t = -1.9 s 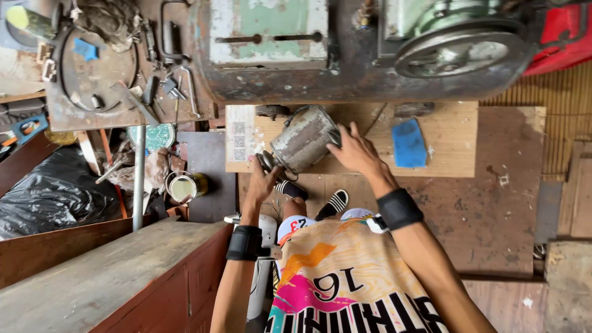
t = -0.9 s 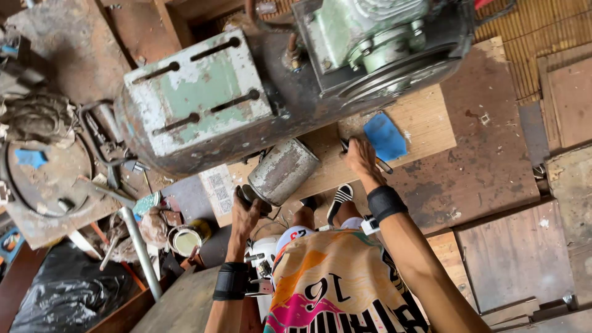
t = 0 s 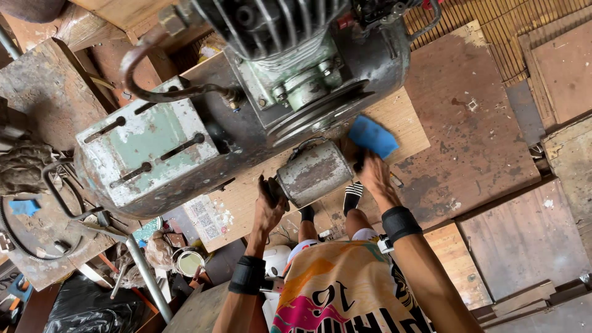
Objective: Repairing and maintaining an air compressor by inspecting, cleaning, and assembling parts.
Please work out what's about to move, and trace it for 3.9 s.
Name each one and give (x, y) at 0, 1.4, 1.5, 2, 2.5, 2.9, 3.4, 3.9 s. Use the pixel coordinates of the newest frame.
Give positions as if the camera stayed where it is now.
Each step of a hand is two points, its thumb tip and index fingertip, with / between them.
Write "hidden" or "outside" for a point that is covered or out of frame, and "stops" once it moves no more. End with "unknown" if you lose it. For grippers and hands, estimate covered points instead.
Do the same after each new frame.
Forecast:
gray electric motor with pulley: (313, 174) (327, 168) (327, 168) (327, 168) (321, 183) (321, 186) (341, 153) (350, 146)
orange and black pliers: (359, 164) (435, 27) (433, 15) (428, 24) (382, 150) (383, 141) (375, 157) (263, 190)
blue rectangular sanding sheet: (373, 136) (373, 136) (373, 136) (373, 136) (373, 136) (377, 132) (369, 116) (278, 160)
air compressor with dark tank and green pump: (236, 125) (240, 108) (238, 104) (243, 106) stops
left hand: (281, 196)/(261, 175) (124, 183)/(99, 171) (122, 184)/(99, 173) (180, 211)/(156, 218) (295, 194)/(274, 192) (295, 198)/(275, 197) (323, 181)/(296, 176) (261, 256)/(259, 250)
right hand: (356, 165)/(363, 152) (421, 17)/(421, 23) (418, 8)/(419, 15) (411, 25)/(412, 26) (364, 163)/(376, 139) (371, 146)/(378, 135) (360, 161)/(367, 146) (269, 202)/(267, 183)

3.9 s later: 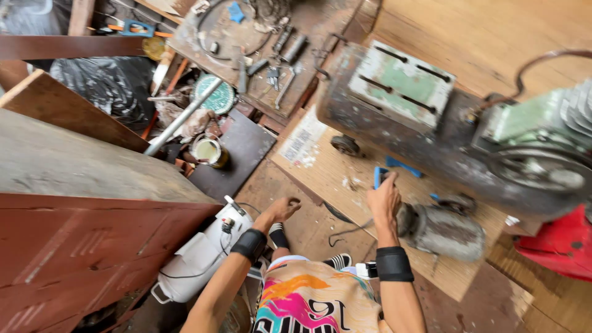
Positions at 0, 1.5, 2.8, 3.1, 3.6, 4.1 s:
orange and black pliers: (383, 177) (372, 164) (381, 170) (388, 170) (398, 171) (393, 180)
blue rectangular sanding sheet: (377, 178) (372, 190) (394, 189) (404, 194) (402, 186) (400, 189)
left hand: (300, 206)/(299, 201) (272, 114)/(272, 114) (280, 92)/(278, 91) (277, 96)/(275, 90) (282, 99)/(279, 94) (284, 89)/(277, 88)
right hand: (374, 187)/(391, 176) (375, 172)/(393, 167) (365, 170)/(381, 171) (381, 183)/(386, 187) (390, 191)/(407, 192) (385, 202)/(406, 201)

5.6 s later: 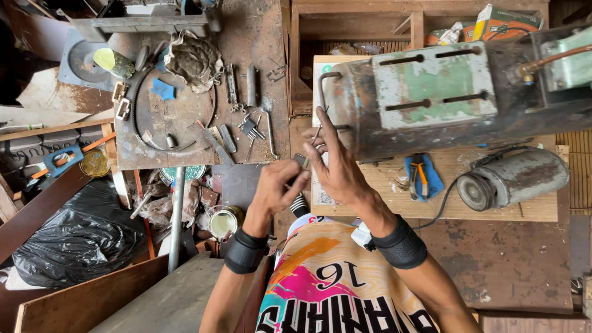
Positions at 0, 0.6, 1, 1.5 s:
thin metal scraping tool: (313, 143) (441, 85) (421, 74) (420, 83)
left hand: (305, 172)/(293, 177) (363, 91)/(343, 70) (368, 96)/(343, 78) (371, 97)/(348, 75)
right hand: (307, 150)/(319, 112) (446, 95)/(443, 85) (429, 86)/(424, 75) (431, 93)/(427, 81)

